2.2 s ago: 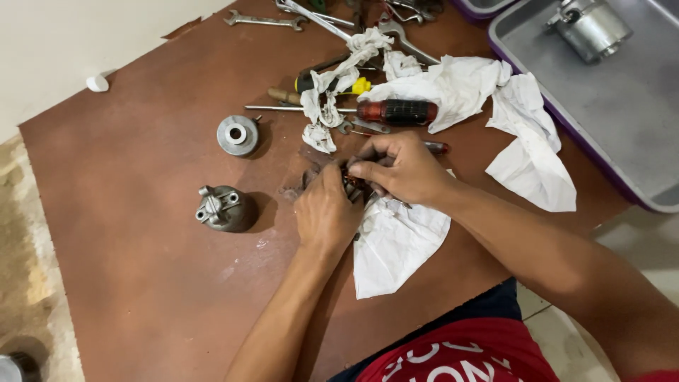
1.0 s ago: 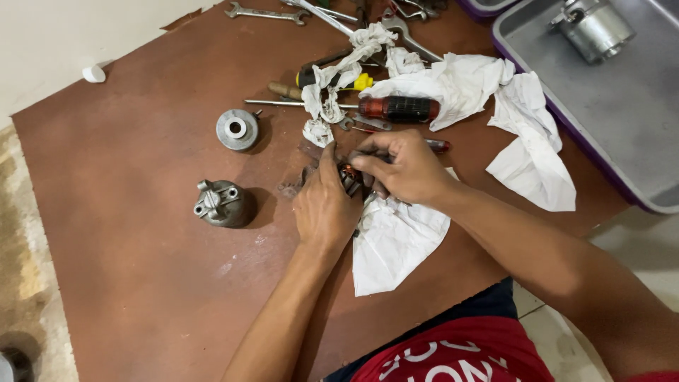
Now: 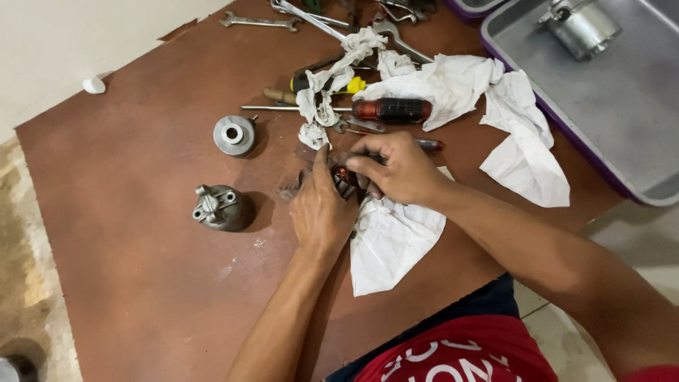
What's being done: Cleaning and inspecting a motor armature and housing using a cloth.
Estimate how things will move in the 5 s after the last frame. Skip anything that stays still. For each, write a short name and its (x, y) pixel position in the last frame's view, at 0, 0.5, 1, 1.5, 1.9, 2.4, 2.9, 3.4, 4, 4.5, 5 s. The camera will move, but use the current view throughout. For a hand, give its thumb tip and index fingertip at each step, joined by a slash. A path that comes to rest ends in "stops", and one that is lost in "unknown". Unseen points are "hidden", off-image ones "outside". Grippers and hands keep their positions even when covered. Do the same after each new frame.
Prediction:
motor armature with copper windings: (343, 181) (340, 181) (335, 184) (336, 181) (338, 183) (335, 185) (334, 181) (342, 185) (329, 183) (333, 204) (327, 207)
folded dark sandpaper piece: (364, 157) (360, 156) (358, 160) (352, 156) (351, 158) (354, 155) (360, 152) (358, 173) (343, 164) hidden hidden
dirty brown cloth: (297, 184) (297, 184) (297, 184) (297, 184) (297, 184) (297, 184) (297, 184) (297, 184) (297, 184) (349, 192) (325, 183)
left hand: (355, 187)/(320, 143) (352, 182)/(316, 140) (361, 191)/(341, 154) (348, 179)/(317, 143) (350, 181)/(311, 139) (356, 195)/(341, 158) (347, 183)/(333, 152) (355, 187)/(330, 157) (350, 188)/(326, 167) (349, 219)/(327, 199) (341, 222)/(320, 200)
right hand: (348, 164)/(346, 167) (341, 161)/(345, 165) (345, 170)/(337, 166) (340, 162)/(335, 160) (337, 162)/(341, 163) (338, 161)/(336, 160) (350, 153)/(340, 137) (356, 183)/(338, 158) (356, 172)/(340, 151) (369, 180)/(351, 165) (361, 203)/(337, 184)

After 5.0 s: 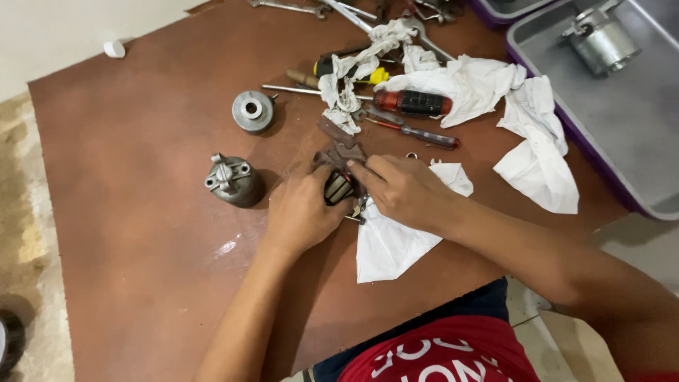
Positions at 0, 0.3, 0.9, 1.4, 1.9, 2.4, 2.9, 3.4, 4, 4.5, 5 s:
folded dark sandpaper piece: hidden hidden (382, 156) (358, 149) (352, 147) (350, 144) (355, 144) stops
dirty brown cloth: (343, 158) (340, 155) (322, 153) stops
left hand: (350, 203)/(331, 180) (350, 196)/(333, 176) (354, 198)/(338, 170) (349, 175)/(322, 170) (350, 175)/(322, 170) (350, 176)/(324, 163) (353, 180)/(327, 172) (355, 178)/(328, 171) (357, 179)/(330, 172) stops
right hand: (372, 185)/(352, 164) (375, 191)/(351, 160) (378, 161)/(377, 152) (362, 156)/(349, 143) (343, 153)/(339, 140) (337, 151)/(335, 149) (343, 154)/(339, 152) (343, 155)/(339, 154) (341, 155)/(339, 156) stops

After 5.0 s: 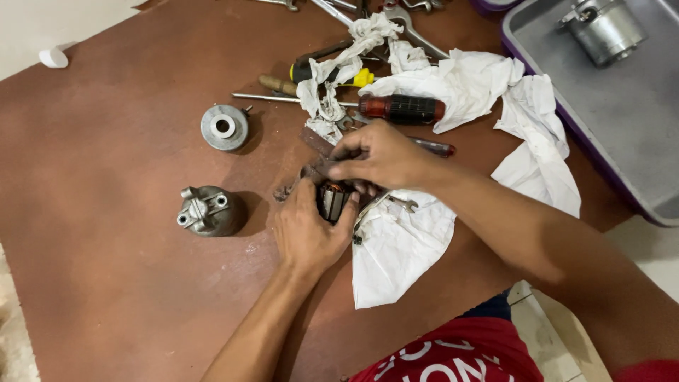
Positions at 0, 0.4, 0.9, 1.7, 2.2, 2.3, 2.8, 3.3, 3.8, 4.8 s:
folded dark sandpaper piece: (346, 159) (349, 160) (352, 162) (348, 164) (336, 169) (336, 168) (344, 168) (342, 164) (340, 162) (348, 163)
left hand: (351, 201)/(320, 188) (351, 201)/(320, 196) (352, 204)/(319, 193) (354, 207)/(323, 194) (363, 220)/(318, 171) (359, 218)/(325, 183) (355, 212)/(322, 194) stops
right hand: (332, 173)/(333, 172) (331, 173)/(339, 176) (335, 175)/(344, 179) (331, 178)/(344, 181) (335, 179)/(336, 177) (335, 176)/(336, 175) (340, 178)/(344, 180) stops

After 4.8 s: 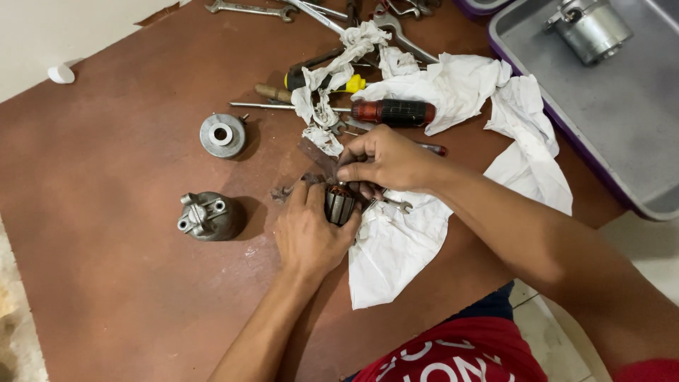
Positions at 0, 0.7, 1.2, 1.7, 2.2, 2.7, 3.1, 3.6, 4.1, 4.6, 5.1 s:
right hand: (337, 175)/(342, 181) (330, 181)/(343, 179) (330, 180)/(336, 178) (337, 179)/(337, 182) (330, 169)/(346, 185) (351, 167)/(346, 170) (342, 182)/(338, 184) (336, 185)/(340, 183) (338, 186)/(341, 187) (332, 185)/(338, 188) (328, 176)/(330, 177)

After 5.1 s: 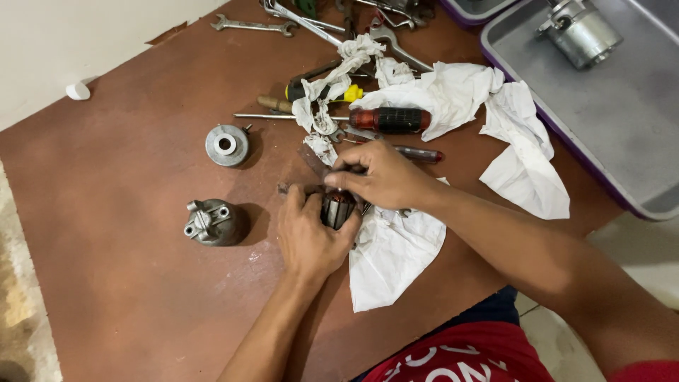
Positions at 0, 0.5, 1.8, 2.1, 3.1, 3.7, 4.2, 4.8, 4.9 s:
motor armature with copper windings: (336, 210) (330, 205) (321, 205) (321, 208) (335, 216) (338, 215) (338, 216) (326, 185) (330, 177)
folded dark sandpaper piece: (342, 172) (343, 170) (334, 173) (336, 174) (355, 175) (357, 172) (359, 175) (359, 159) (359, 157)
left hand: (352, 213)/(326, 201) (348, 207)/(321, 198) (337, 204)/(315, 196) (336, 205)/(316, 191) (328, 220)/(320, 189) (313, 203)/(318, 207) (300, 179)/(301, 182) (280, 172)/(288, 172) (281, 173)/(288, 174)
right hand: (327, 181)/(330, 182) (340, 179)/(329, 174) (322, 185)/(330, 184) (330, 185)/(325, 184) (347, 192)/(335, 185) (352, 189)/(339, 181) (352, 192)/(340, 188) (362, 164)/(340, 163) (359, 159)/(340, 159)

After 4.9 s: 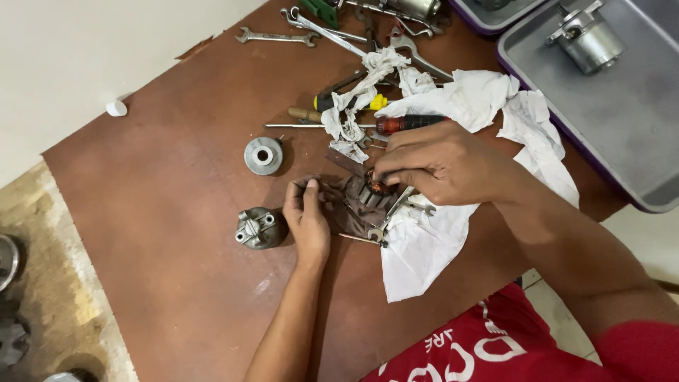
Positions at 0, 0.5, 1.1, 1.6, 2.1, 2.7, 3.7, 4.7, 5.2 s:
motor armature with copper windings: (371, 191) (373, 198) (367, 170) (389, 174) (412, 189) (390, 182) (391, 180) (376, 177) (362, 174)
folded dark sandpaper piece: (397, 172) (389, 180) (425, 134) (444, 131) (443, 151) (428, 140) (423, 148) (427, 151) (407, 148)
left hand: (314, 183)/(320, 183) (331, 181)/(341, 174) (314, 161)/(373, 161) (336, 155)/(375, 161) (354, 135)/(349, 135) (430, 215)/(399, 164) (362, 172)/(359, 173) (346, 163)/(370, 166) (385, 182)/(365, 161)
right hand: (397, 173)/(380, 175) (393, 179)/(374, 179) (401, 151)/(386, 144) (417, 154)/(405, 150) (427, 169)/(411, 168) (404, 152)/(390, 145) (398, 161)/(387, 150) (399, 161)/(395, 152) (386, 154)/(382, 146)

